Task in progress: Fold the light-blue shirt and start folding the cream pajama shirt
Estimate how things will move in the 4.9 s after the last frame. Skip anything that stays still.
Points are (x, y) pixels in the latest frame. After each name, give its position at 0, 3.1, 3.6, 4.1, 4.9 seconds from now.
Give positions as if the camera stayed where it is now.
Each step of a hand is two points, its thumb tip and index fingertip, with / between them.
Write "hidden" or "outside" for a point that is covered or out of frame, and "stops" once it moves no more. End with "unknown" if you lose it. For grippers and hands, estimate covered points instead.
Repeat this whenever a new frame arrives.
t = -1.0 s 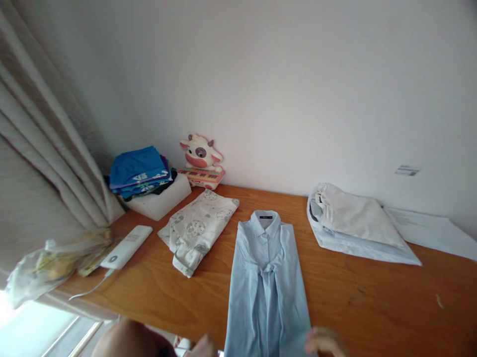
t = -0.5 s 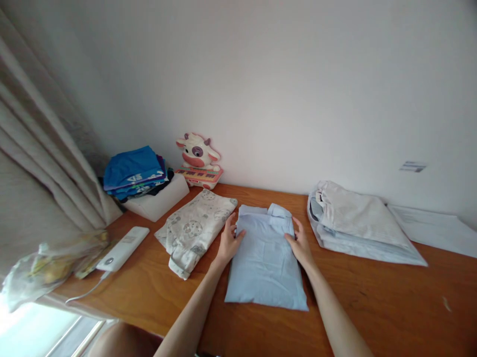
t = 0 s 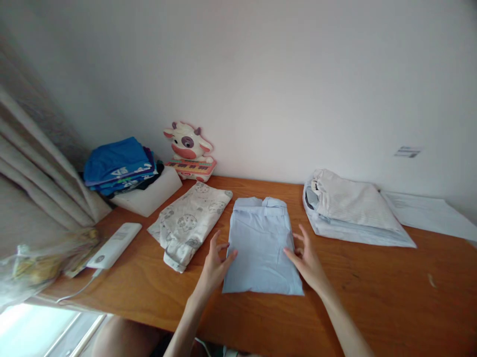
light-blue shirt: (262, 248) (387, 307) (358, 195) (356, 200) (358, 203)
cream patterned pajama shirt: (190, 222) (190, 222) (190, 222) (190, 222) (254, 252)
right hand: (287, 247)/(300, 225) outside/(428, 309) (391, 200)/(389, 194) (391, 202)/(388, 194) (297, 229)/(291, 227)

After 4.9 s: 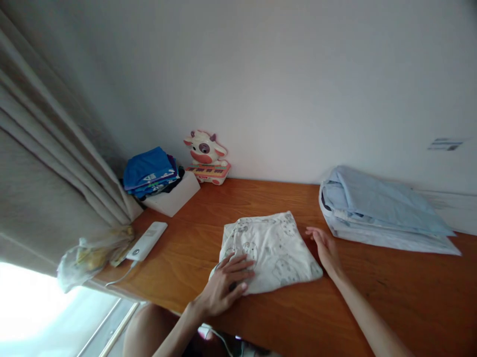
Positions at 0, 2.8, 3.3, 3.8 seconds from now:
cream patterned pajama shirt: (268, 253) (268, 269) (264, 321) (251, 306)
right hand: (313, 231)/(307, 229) (307, 238)/(304, 232) outside (276, 283)/(273, 261)

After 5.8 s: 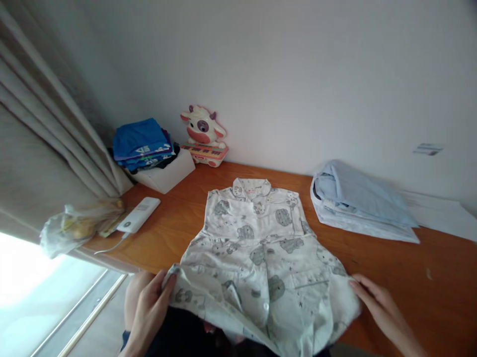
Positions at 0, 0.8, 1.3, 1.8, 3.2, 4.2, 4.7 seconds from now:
left hand: (180, 272)/(176, 282) (251, 250)/(256, 247) (281, 230)/(282, 231) (140, 242)/(144, 236) (120, 270)/(108, 276) (195, 247)/(199, 239) (201, 241)/(200, 230)
right hand: (350, 282)/(347, 283) (293, 247)/(289, 245) (294, 280)/(294, 263) (296, 289)/(295, 271) (334, 246)/(332, 227) unknown

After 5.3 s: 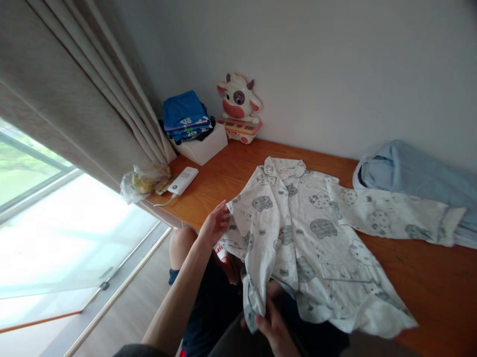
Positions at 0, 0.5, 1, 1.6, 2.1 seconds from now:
left hand: (227, 206)/(227, 201) (233, 207)/(233, 200) (228, 205)/(226, 198) (223, 197)/(220, 191) (222, 200)/(218, 192)
right hand: (258, 314)/(253, 294) (260, 298)/(259, 284) (257, 324)/(254, 312) (242, 284)/(241, 279) (229, 304)/(229, 290)

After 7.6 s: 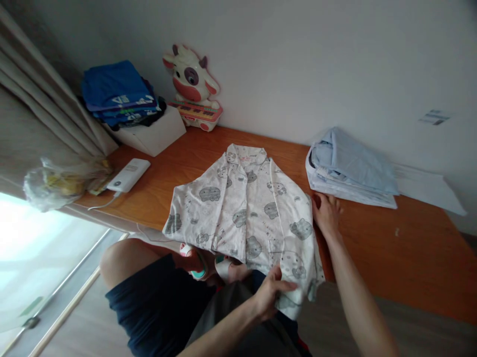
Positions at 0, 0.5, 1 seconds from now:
left hand: (300, 293)/(300, 275) (310, 303)/(313, 287) (314, 302)/(309, 277)
right hand: (313, 199)/(315, 194) (337, 283)/(338, 278) (312, 293)/(309, 285)

